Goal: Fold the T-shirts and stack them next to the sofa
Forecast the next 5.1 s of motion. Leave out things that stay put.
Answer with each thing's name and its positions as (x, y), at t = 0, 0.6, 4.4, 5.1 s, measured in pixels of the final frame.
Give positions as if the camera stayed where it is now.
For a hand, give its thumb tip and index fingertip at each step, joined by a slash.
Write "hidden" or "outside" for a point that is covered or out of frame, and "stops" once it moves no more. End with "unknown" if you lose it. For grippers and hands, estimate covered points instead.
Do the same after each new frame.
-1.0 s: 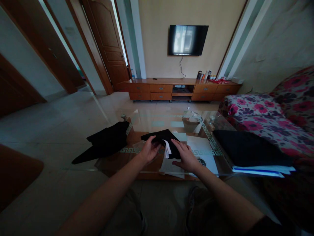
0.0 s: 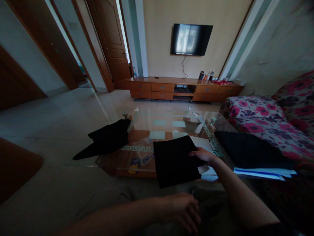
folded black T-shirt with white tag: (177, 160) (172, 162) (245, 149) (251, 148)
left hand: (196, 201)/(197, 208) (175, 222)/(173, 220) (175, 219)/(173, 210) (129, 139)/(125, 131)
right hand: (188, 155)/(188, 154) (184, 148)/(187, 147) (260, 138)/(270, 138) (184, 145)/(185, 141)

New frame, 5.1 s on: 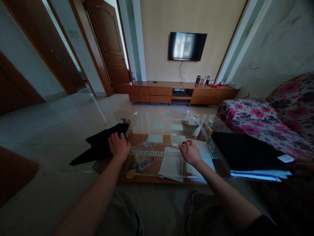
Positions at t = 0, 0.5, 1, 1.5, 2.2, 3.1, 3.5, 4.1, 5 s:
black T-shirt with pink and white print: (104, 143) (132, 131) (176, 155) (176, 159) (173, 151) (168, 160) (170, 165) (175, 164) (181, 160)
left hand: (128, 143)/(124, 135) (131, 130)/(130, 129) (161, 142)/(154, 140) (173, 149)/(171, 143) (147, 132)/(150, 131) (153, 147)/(156, 145) (166, 154)/(166, 151) (169, 152)/(173, 146) (161, 172)/(164, 164)
right hand: (182, 148)/(183, 144) (178, 146)/(177, 145) (185, 143)/(185, 137) (175, 149)/(177, 141) unknown

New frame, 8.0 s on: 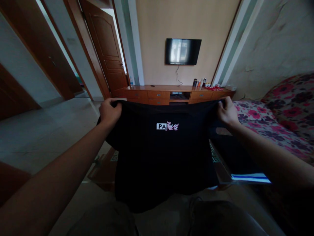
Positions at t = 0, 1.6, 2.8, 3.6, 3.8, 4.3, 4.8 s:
left hand: (120, 104)/(119, 102) (149, 137)/(148, 133) unknown
right hand: (219, 103)/(219, 101) (179, 136)/(181, 132) (178, 155)/(181, 149) stops

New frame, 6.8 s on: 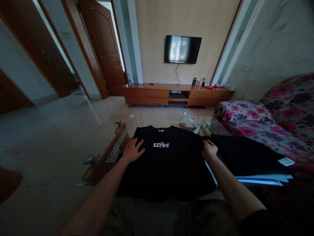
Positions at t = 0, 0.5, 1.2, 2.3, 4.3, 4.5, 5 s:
right hand: (201, 140)/(203, 137) (193, 156)/(188, 147) (193, 152)/(186, 143) (201, 155)/(197, 151) (190, 139)/(191, 143) (190, 138)/(191, 141) (186, 139)/(189, 133)

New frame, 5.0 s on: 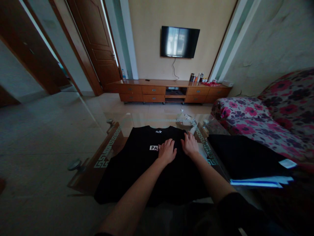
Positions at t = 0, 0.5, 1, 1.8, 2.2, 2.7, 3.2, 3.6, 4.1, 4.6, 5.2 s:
black T-shirt with pink and white print: (156, 165) (160, 166) (160, 166) (160, 166) (160, 166) (160, 166) (160, 166) (160, 166) (162, 172) (163, 179) (163, 174)
left hand: (176, 149)/(176, 143) (178, 154)/(176, 143) (154, 143)/(156, 136) (128, 157)/(129, 147) (133, 150)/(134, 142) (124, 152)/(122, 144) (113, 198)/(109, 207) (98, 230)/(98, 225) (105, 228)/(97, 227) unknown
right hand: (183, 141)/(186, 134) (178, 138)/(183, 133) (191, 130)/(191, 127) (185, 151)/(189, 143) (187, 146)/(189, 140) (203, 147)/(203, 144) (212, 211)/(220, 223) (221, 218)/(221, 216) (223, 221)/(224, 221) (219, 187)/(219, 192) (221, 199)/(207, 171)

